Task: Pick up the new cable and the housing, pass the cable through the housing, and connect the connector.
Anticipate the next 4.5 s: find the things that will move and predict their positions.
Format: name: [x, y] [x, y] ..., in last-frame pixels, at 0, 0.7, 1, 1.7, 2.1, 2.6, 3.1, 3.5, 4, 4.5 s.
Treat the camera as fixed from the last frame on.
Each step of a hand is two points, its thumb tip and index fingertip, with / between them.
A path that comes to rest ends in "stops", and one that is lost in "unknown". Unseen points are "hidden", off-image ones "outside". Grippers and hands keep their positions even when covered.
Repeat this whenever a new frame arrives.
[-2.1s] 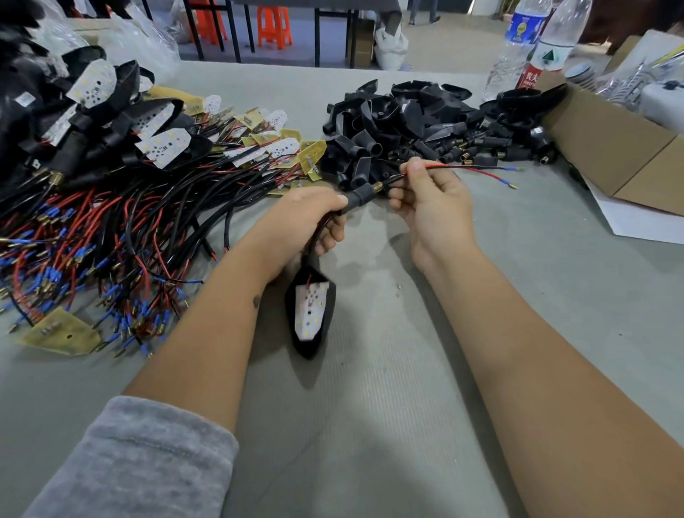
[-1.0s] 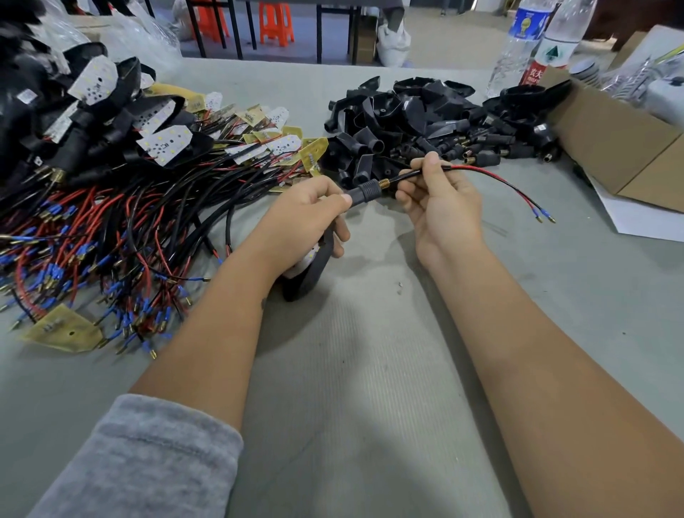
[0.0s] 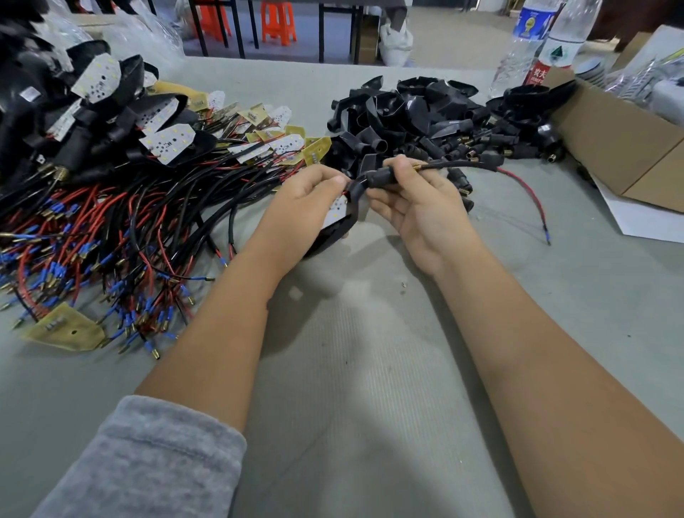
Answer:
black lamp assembly with LED board and cable: [342, 210] [356, 177] [361, 181] [357, 182] [331, 172] [312, 164] [264, 147] [241, 119] [123, 34] [82, 88]
left hand: [338, 179]/[350, 192] [329, 164]/[329, 168] [335, 170]/[335, 174] [330, 173]/[305, 175] [305, 163]/[284, 157] [282, 152]/[276, 152] [322, 161]/[341, 164] [281, 147]/[307, 150] [95, 65]/[129, 110] [135, 162]/[116, 136]
right hand: [393, 162]/[382, 167] [382, 169]/[389, 151] [374, 183]/[380, 164] [376, 179]/[397, 159] [432, 155]/[392, 162] [419, 168]/[409, 166] [372, 176]/[363, 173] [335, 197]/[325, 194] [192, 252]/[155, 234] [295, 227]/[280, 228]

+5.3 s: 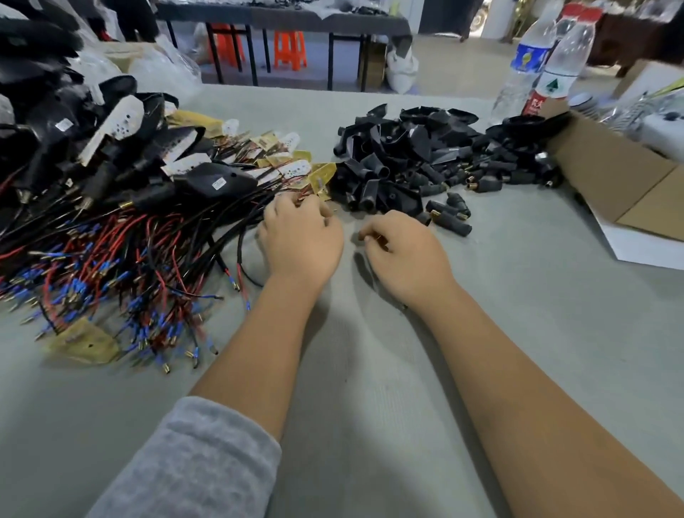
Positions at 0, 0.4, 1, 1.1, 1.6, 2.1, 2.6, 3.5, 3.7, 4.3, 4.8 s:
cable with LED board: hidden [316, 207] [344, 194] [353, 190] [350, 205] [362, 221] [328, 195] [363, 207] [362, 208] [362, 210] [364, 188]
left hand: [324, 217]/[327, 213] [289, 233]/[290, 212] [323, 200]/[344, 180] [330, 195]/[351, 180] [332, 209]/[334, 189] [364, 220]/[372, 217] [323, 199]/[325, 201] [345, 204]/[350, 206] [349, 205]/[357, 206] [352, 207]/[364, 209] [332, 194]/[325, 211]
right hand: [370, 234]/[359, 237] [354, 234]/[357, 233] [368, 210]/[355, 222] [373, 202]/[359, 207] [375, 199]/[366, 202] [384, 193]/[404, 168] [412, 211]/[411, 226] [409, 198]/[406, 206] [404, 197]/[400, 199] [387, 202]/[383, 197] [463, 190]/[465, 185]

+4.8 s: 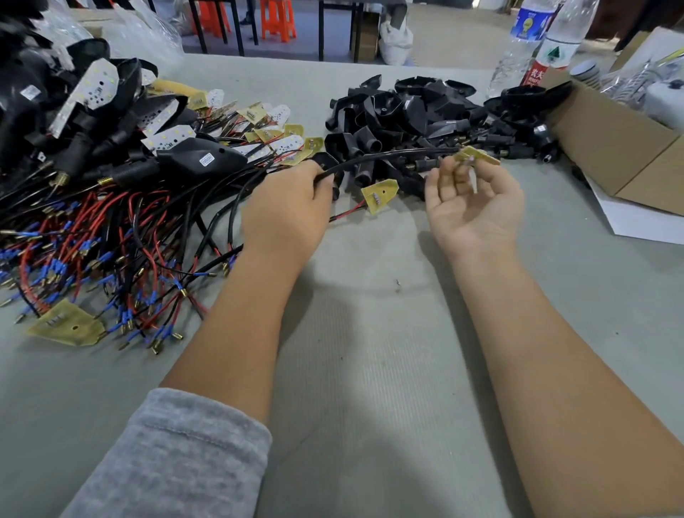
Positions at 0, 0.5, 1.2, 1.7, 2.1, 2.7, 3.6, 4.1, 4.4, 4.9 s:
cable with LED board: [358, 161] [376, 185] [404, 174] [425, 165] [439, 159] [468, 158] [443, 166] [437, 167] [430, 170] [409, 170]
black plastic housing: [324, 163] [324, 163] [327, 176] [318, 132] [343, 148] [357, 164] [363, 168] [370, 158] [365, 164] [372, 166]
left hand: [325, 168]/[318, 186] [363, 194]/[365, 198] [336, 198]/[326, 199] [317, 157]/[322, 164] [341, 174]/[338, 183] [348, 192]/[345, 172] [355, 190]/[343, 165] [362, 172]/[371, 166] [332, 152]/[360, 151] [347, 163]/[365, 153]
right hand: [461, 162]/[463, 157] [386, 169]/[373, 168] [359, 200]/[351, 200] [396, 164]/[382, 173] [381, 171]/[381, 168] [413, 157]/[409, 156] [382, 173]/[375, 182] [370, 167]/[366, 174] [398, 152]/[378, 164] [387, 162]/[372, 167]

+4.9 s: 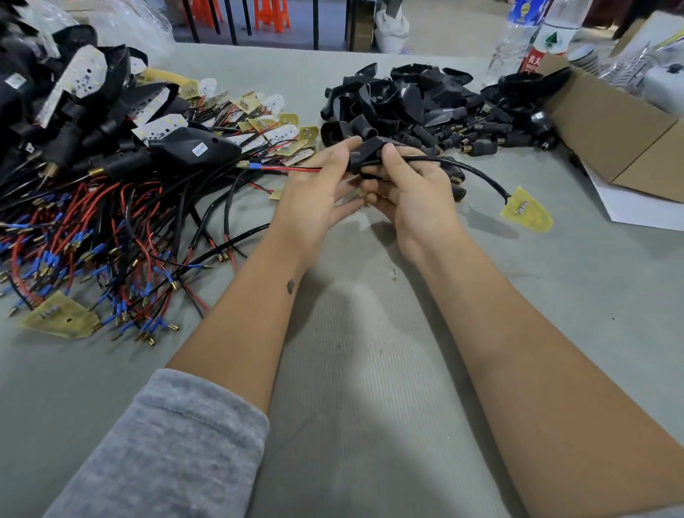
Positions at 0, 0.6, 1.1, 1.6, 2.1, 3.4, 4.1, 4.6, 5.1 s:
cable with LED board: [406, 158] [388, 157] [371, 154] [314, 158] [307, 158] [301, 156] [318, 159] [332, 155] [341, 157]
black plastic housing: [368, 154] [364, 153] [358, 157] [341, 148] [332, 148] [351, 179] [359, 191] [360, 195] [356, 199]
left hand: [342, 151]/[361, 141] [322, 144]/[351, 150] [314, 143]/[345, 151] [288, 140]/[322, 146] [277, 143]/[304, 156] [305, 150]/[330, 162] [346, 170]/[343, 157] [361, 203]/[361, 160] [347, 202]/[357, 163]
right hand: [384, 150]/[369, 155] [387, 151]/[382, 155] [396, 147]/[387, 155] [364, 169]/[375, 194] [408, 160]/[407, 150] [359, 171]/[367, 183] [346, 173]/[369, 185] [361, 171]/[377, 185] [415, 159]/[403, 166]

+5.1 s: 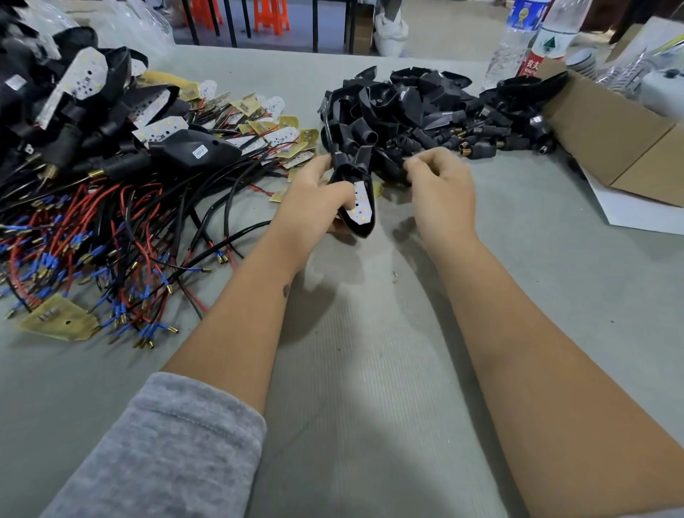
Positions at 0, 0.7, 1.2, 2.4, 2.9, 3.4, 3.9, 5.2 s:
cable with LED board: [342, 160] [366, 173] [385, 203] [325, 227] [346, 224] [383, 249] [385, 253] [377, 252]
black plastic housing: [357, 202] [370, 230] [392, 259] [343, 309] [347, 299] [375, 325] [375, 328] [373, 330]
black connector with brass tip: hidden [428, 154] [370, 149] [357, 180] [371, 195] [347, 177] [316, 163] [310, 160]
left hand: [348, 205]/[358, 165] [364, 222]/[366, 159] [384, 177]/[384, 215] [345, 171]/[355, 184] [365, 192]/[367, 205] [337, 174]/[343, 175] [311, 167]/[315, 160] [306, 162]/[310, 158]
right hand: [415, 162]/[403, 169] [426, 169]/[442, 154] [383, 167]/[390, 150] [404, 156]/[383, 159] [428, 157]/[410, 151] [394, 167]/[387, 165] [374, 166]/[369, 162] [375, 180]/[366, 176]

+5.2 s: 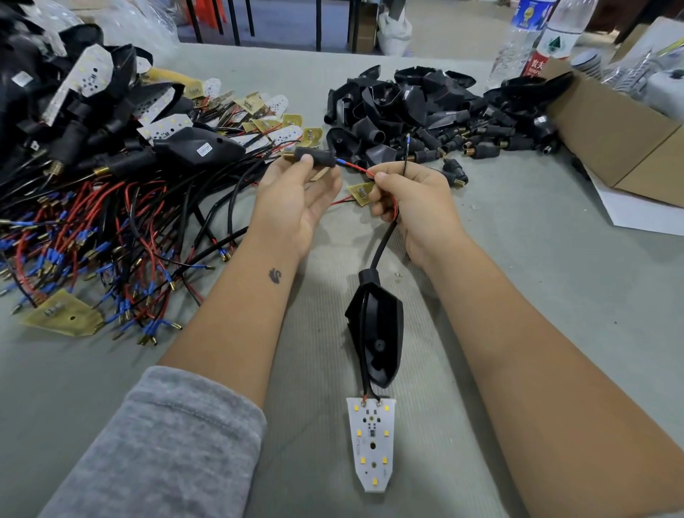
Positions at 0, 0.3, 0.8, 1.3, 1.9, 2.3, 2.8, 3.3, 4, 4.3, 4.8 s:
cable with LED board: [379, 251] [378, 250] [381, 251] [382, 252] [365, 251] [365, 250] [365, 237] [351, 238] [351, 234] [351, 236] [357, 236]
black plastic housing: [375, 329] [375, 327] [375, 327] [375, 329] [373, 329] [372, 330] [377, 315] [373, 316] stops
black connector with brass tip: [314, 158] [344, 165] [360, 168] [360, 170] [344, 166] [343, 165] [337, 167] [329, 165] [321, 161] [329, 161] [337, 167]
left hand: [310, 161]/[314, 157] [337, 172]/[337, 157] [349, 172]/[356, 148] [333, 153]/[362, 149] [316, 149]/[339, 151] [319, 149]/[338, 139] [306, 159]/[324, 156] [299, 160]/[317, 157] [292, 158]/[308, 153] [295, 157]/[313, 152] [305, 158]/[324, 156]
right hand: [378, 179]/[369, 175] [376, 178]/[370, 173] [387, 174]/[370, 167] [377, 160]/[368, 179] [359, 181]/[359, 179] [360, 177]/[355, 178] [429, 153]/[396, 152] [400, 154]/[392, 168] [379, 178]/[389, 189] [383, 179]/[396, 190] [384, 181]/[398, 192]

